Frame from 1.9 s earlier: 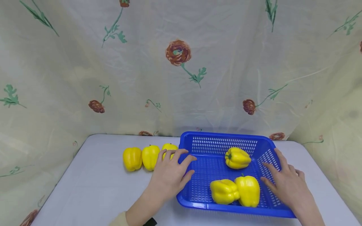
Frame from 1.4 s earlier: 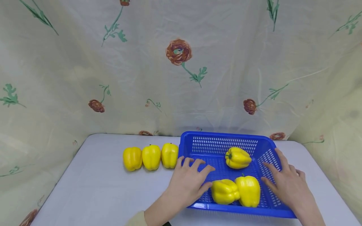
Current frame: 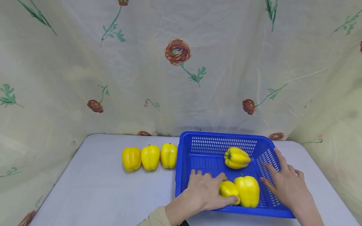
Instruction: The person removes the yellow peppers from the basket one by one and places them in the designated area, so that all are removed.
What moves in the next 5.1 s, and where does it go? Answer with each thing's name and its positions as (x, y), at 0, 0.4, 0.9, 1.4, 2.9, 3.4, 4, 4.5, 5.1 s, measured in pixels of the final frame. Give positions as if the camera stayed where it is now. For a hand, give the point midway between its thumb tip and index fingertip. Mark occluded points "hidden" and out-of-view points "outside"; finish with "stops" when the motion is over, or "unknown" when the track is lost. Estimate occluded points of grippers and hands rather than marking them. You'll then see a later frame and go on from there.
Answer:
yellow bell pepper: (226, 192) (225, 192) (219, 181) (214, 176) (173, 156) (156, 155) (129, 154) (112, 154) (110, 159)
left hand: (233, 182) (234, 183) (228, 177) (222, 170) (183, 153) (167, 151) (140, 151) (125, 151) (121, 155)

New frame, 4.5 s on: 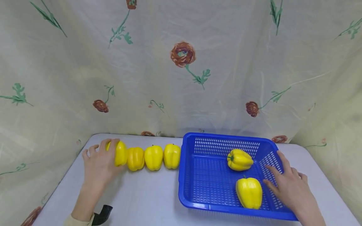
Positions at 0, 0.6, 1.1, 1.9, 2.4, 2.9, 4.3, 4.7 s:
left hand: (130, 151) (125, 154) (127, 155) (127, 156) (131, 154) (148, 150) (203, 163) (217, 169)

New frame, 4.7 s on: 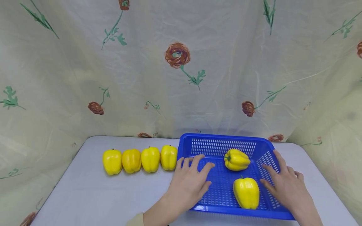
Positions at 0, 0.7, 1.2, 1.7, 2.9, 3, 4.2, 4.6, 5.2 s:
yellow bell pepper: (247, 193) (247, 193) (247, 193) (248, 193) (240, 188) (240, 188) (234, 185) (231, 181) (229, 176)
left hand: (214, 170) (232, 178) (244, 181) (253, 190) (247, 189) (246, 188) (239, 181) (236, 177) (232, 172)

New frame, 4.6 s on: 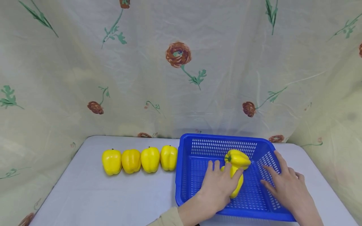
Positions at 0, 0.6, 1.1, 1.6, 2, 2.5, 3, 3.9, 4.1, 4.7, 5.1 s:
yellow bell pepper: (231, 182) (229, 176) (222, 169) (201, 159) (183, 151) (155, 147) (122, 148) (103, 162) (112, 171) (119, 181) (125, 186)
left hand: (236, 178) (233, 173) (226, 166) (207, 155) (191, 149) (165, 145) (133, 146) (118, 160) (125, 168) (132, 178) (137, 182)

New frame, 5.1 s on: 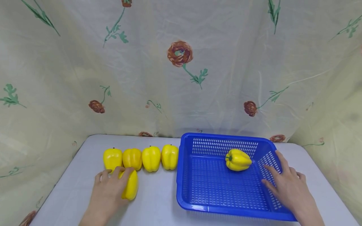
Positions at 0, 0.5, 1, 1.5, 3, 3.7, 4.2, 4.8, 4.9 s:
left hand: (138, 181) (140, 182) (142, 183) (144, 183) (157, 172) (180, 159) (201, 155) (222, 152) (224, 152)

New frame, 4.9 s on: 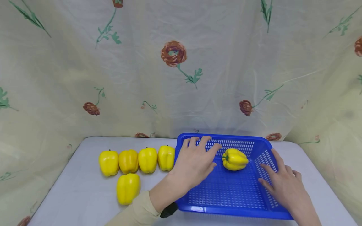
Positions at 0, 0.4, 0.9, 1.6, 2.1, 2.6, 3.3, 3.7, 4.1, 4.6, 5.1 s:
yellow bell pepper: (235, 159) (235, 159) (235, 159) (235, 160) (233, 159) (230, 158) (220, 159) (215, 164) (214, 164) (215, 169) (214, 168)
left hand: (220, 152) (229, 149) (234, 144) (240, 158) (239, 160) (235, 159) (227, 156) (224, 155) (222, 156) (222, 158) (225, 157)

